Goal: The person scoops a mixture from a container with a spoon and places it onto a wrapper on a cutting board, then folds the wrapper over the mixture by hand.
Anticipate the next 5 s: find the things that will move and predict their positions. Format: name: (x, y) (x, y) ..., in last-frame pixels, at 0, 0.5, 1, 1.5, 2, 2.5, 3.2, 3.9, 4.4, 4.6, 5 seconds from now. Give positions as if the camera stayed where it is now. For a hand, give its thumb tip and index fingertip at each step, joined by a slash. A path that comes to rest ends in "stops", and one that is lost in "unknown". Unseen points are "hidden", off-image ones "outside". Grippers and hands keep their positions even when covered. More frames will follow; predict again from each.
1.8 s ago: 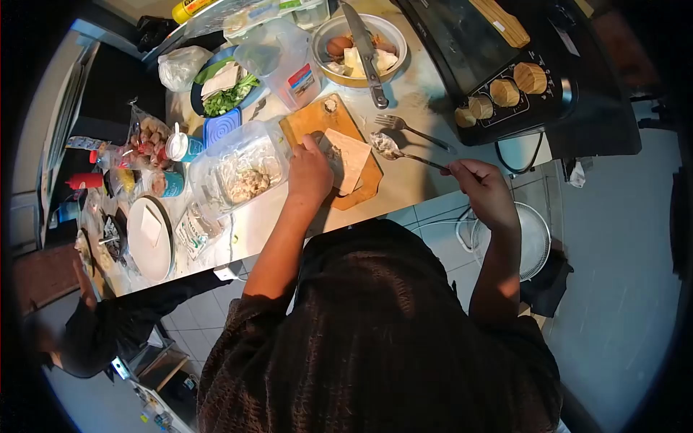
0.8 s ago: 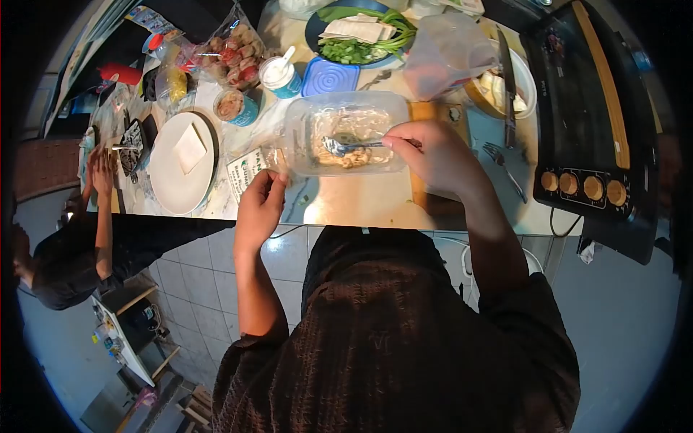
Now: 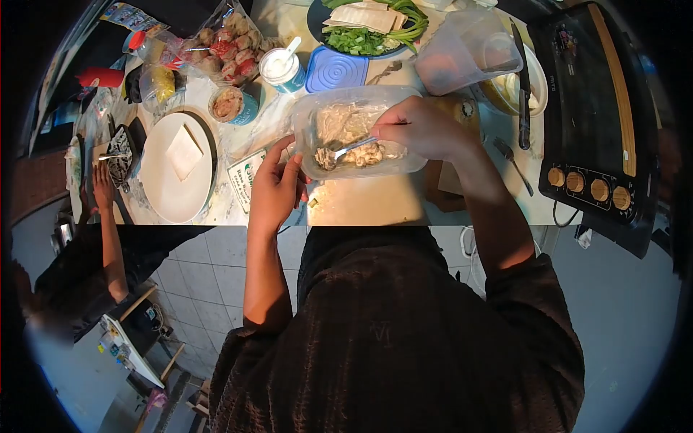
metal spoon: (346, 149) (350, 146) (487, 161) (509, 193) (510, 197) (516, 196) (510, 206) (510, 220) (505, 220) (508, 212) (497, 214)
square dough wrapper: (452, 179) (452, 179) (452, 179) (459, 168) (454, 164) stops
left hand: (301, 157)/(298, 139) (293, 156)/(298, 143) (333, 145)/(334, 145) (455, 201)/(450, 190) (453, 189)/(441, 183) stops
right hand: (376, 134)/(378, 136) (401, 132)/(395, 141) (527, 192)/(513, 188) (527, 227)/(523, 219) (522, 222)/(521, 218) (526, 222)/(526, 220) (517, 231)/(518, 235) (521, 240)/(521, 245) (516, 242)/(517, 244) (516, 240)/(518, 236) (501, 246)/(504, 241)

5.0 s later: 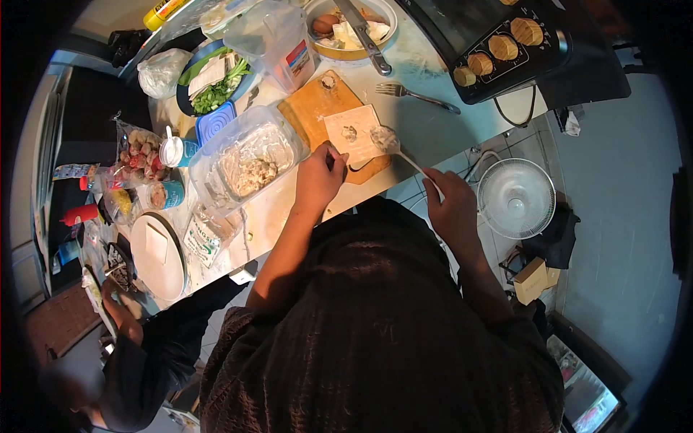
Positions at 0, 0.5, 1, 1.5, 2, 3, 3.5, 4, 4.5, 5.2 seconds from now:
metal spoon: (400, 153) (398, 145) (406, 151) (399, 119) (394, 124) (408, 159) (411, 154) (361, 138) (225, 175) (229, 183)
square dough wrapper: (355, 135) (357, 135) (357, 135) (357, 136) (356, 136) (355, 136) (357, 137) (340, 138) stops
left hand: (346, 156)/(335, 163) (345, 156)/(335, 162) (346, 156)/(335, 162) (346, 156)/(335, 162) (345, 156)/(334, 163) (345, 156)/(334, 163) (347, 156)/(335, 162) (321, 185)/(312, 191) (205, 216)/(214, 221) (210, 209)/(213, 206)
right hand: (428, 182)/(428, 174) (424, 173)/(425, 166) (432, 178)/(434, 170) (425, 139)/(427, 137) (424, 131)/(425, 132) (441, 173)/(444, 173) (441, 169)/(444, 168) (416, 152)/(415, 146) (240, 167)/(247, 163) (248, 163)/(257, 163)

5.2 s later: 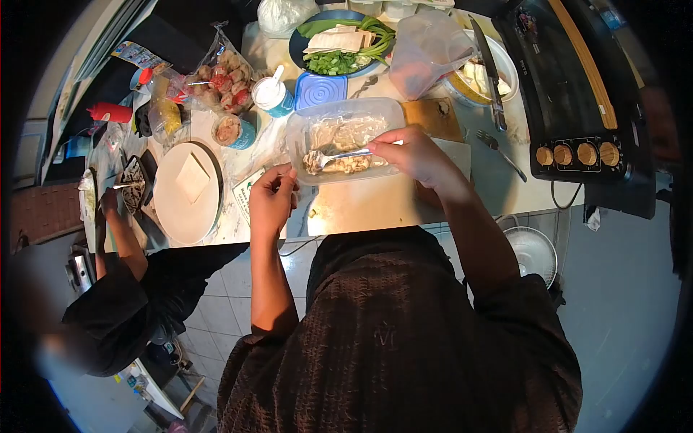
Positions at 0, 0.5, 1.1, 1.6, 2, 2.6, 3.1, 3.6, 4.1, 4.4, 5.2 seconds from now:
metal spoon: (336, 157) (382, 142) (511, 184) (510, 188) (510, 182) (511, 179) (512, 177) (517, 180) (512, 175) (512, 176) (501, 169)
square dough wrapper: (456, 156) (456, 156) (468, 170) (453, 167) (455, 168) (461, 169) stops
left hand: (294, 172)/(296, 169) (287, 162)/(284, 161) (449, 157)/(457, 142) (426, 143)/(431, 131) (426, 142)/(428, 133) (430, 142)/(431, 131) (453, 136)/(457, 129) (460, 140)/(466, 140) (456, 143)/(457, 139) (457, 141)/(455, 137) (431, 143)/(424, 142)
right hand: (369, 148)/(370, 151) (440, 147)/(428, 153) (540, 214)/(531, 212) (537, 214)/(528, 210) (537, 206)/(529, 203) (538, 200)/(529, 199) (539, 198)/(531, 196) (541, 204)/(534, 201) (538, 197)/(530, 196) (538, 199)/(530, 196) (530, 187)/(523, 184)

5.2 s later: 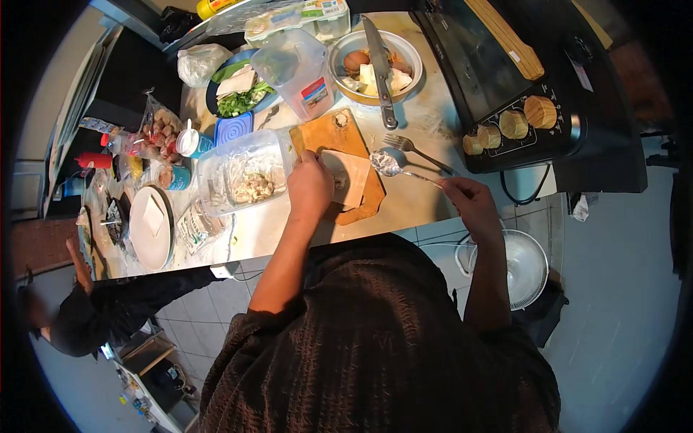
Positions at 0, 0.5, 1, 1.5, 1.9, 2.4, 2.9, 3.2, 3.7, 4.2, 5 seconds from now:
metal spoon: (403, 171) (388, 179) (379, 183) (371, 194) (374, 199) (382, 183) (382, 196) (384, 210) (256, 188) (225, 183) (227, 185)
square dough wrapper: (344, 179) (342, 180) (339, 181) (335, 183) (333, 183) (336, 183) (338, 182) (337, 183) (311, 185) stops
left hand: (319, 160)/(316, 160) (316, 171)/(313, 171) (314, 180)/(313, 181) (313, 182)/(315, 181) (312, 183)/(315, 181) (311, 185)/(315, 182) (312, 185)/(315, 181) (310, 189)/(314, 185) (228, 221)/(232, 235) (203, 206)/(210, 218) (206, 203)/(214, 220)
right hand: (444, 184)/(437, 183) (424, 195)/(423, 188) (408, 204)/(408, 194) (396, 227)/(397, 218) (404, 226)/(404, 218) (409, 208)/(409, 199) (413, 217)/(414, 211) (419, 225)/(419, 219) (286, 185)/(292, 181) (238, 172)/(248, 173) (236, 169)/(246, 167)

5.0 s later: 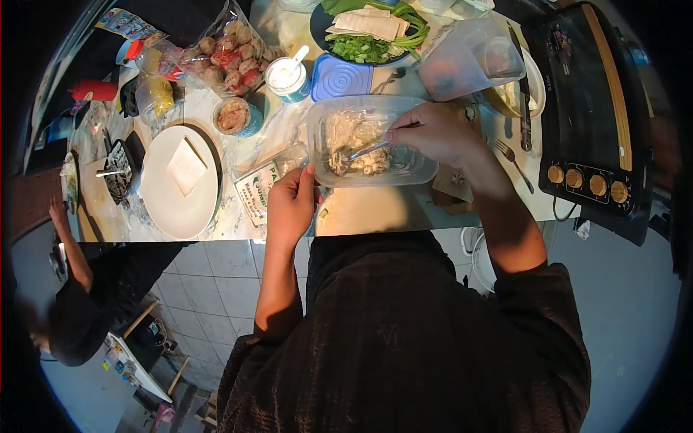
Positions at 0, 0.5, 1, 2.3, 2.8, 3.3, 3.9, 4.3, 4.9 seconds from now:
metal spoon: (358, 153) (369, 156) (423, 157) (373, 183) (365, 191) (361, 180) (445, 165) (504, 202) (502, 216)
left hand: (312, 167)/(317, 191) (310, 167)/(316, 192) (305, 166)/(313, 189) (313, 170)/(317, 188) (312, 170)/(318, 189) (305, 169)/(315, 187) (318, 169)/(321, 198) (433, 206)/(423, 214) (443, 207)/(427, 206)
right hand: (388, 140)/(388, 138) (410, 149)/(408, 149) (477, 169)/(462, 175) (410, 194)/(397, 190) (399, 211)/(390, 211) (402, 208)/(396, 206) (481, 218)/(467, 206) (517, 234)/(515, 221) (518, 242)/(515, 232)

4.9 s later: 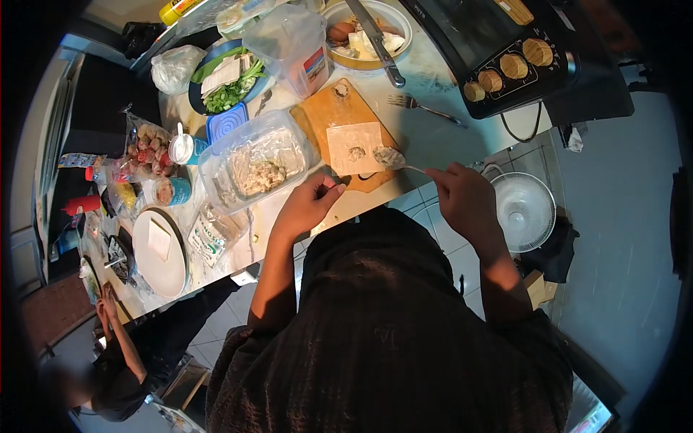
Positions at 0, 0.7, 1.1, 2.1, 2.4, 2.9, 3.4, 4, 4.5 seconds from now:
metal spoon: (405, 166) (399, 169) (399, 165) (399, 152) (395, 152) (399, 156) (398, 164) (402, 186) (390, 160)
left hand: (341, 189)/(330, 195) (340, 190)/(331, 196) (341, 191)/(331, 196) (337, 189)/(328, 194) (337, 190)/(329, 194) (334, 200)/(328, 196) (339, 210)/(335, 205) (325, 197)/(332, 196) (309, 209)/(309, 199)
right hand: (442, 184)/(433, 174) (437, 181)/(431, 175) (438, 177)/(432, 172) (436, 173)/(430, 166) (428, 171)/(423, 164) (430, 175)/(428, 170) (430, 184)/(427, 179) (435, 199)/(432, 191) (435, 181)/(430, 176)

